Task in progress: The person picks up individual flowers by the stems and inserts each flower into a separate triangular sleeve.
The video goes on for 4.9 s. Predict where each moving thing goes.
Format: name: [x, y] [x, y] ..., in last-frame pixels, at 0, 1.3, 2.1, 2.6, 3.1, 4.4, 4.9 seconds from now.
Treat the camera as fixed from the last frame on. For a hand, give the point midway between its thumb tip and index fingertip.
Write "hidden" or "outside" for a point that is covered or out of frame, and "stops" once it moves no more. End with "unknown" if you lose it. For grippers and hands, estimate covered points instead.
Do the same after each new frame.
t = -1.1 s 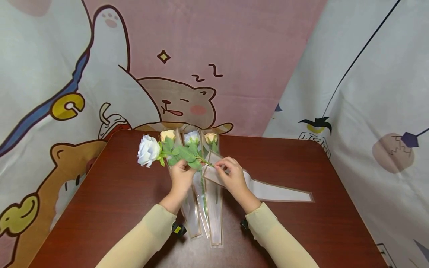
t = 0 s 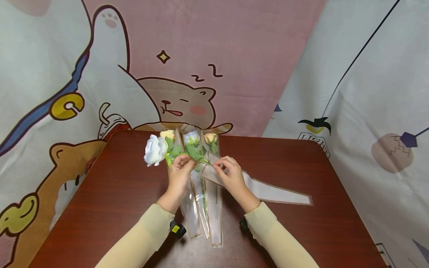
pale blue-white rose: [158, 151] [157, 156] [172, 152] [171, 156] [176, 158] [176, 151] [186, 155]

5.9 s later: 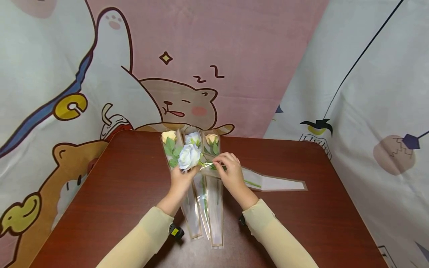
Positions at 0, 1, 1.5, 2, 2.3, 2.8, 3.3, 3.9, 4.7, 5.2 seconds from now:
pale blue-white rose: [190, 157] [198, 161] [199, 160] [200, 163] [200, 163] [202, 164] [204, 164] [207, 165] [211, 167] [212, 167]
left hand: [198, 164] [192, 161] [193, 162] [193, 163] [193, 164] [197, 166] [200, 166] [202, 166] [201, 169] [204, 173]

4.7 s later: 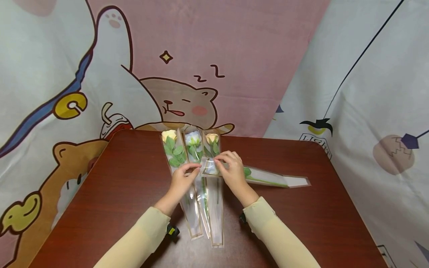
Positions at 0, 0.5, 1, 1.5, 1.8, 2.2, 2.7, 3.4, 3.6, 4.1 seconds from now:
pale blue-white rose: [211, 167] [212, 167] [209, 156] [200, 146] [201, 139] [195, 126] [208, 102] [228, 132] [228, 138] [227, 139]
clear triangular flower sleeve: [250, 175] [250, 175] [248, 173] [233, 165] [230, 162] [223, 154] [225, 148] [230, 180] stops
left hand: [202, 168] [205, 172] [200, 166] [190, 155] [193, 148] [214, 158] [220, 157] [223, 166] [224, 168] [224, 170]
right hand: [216, 160] [213, 161] [221, 156] [243, 160] [242, 159] [236, 153] [239, 148] [239, 165] [239, 167] [238, 168]

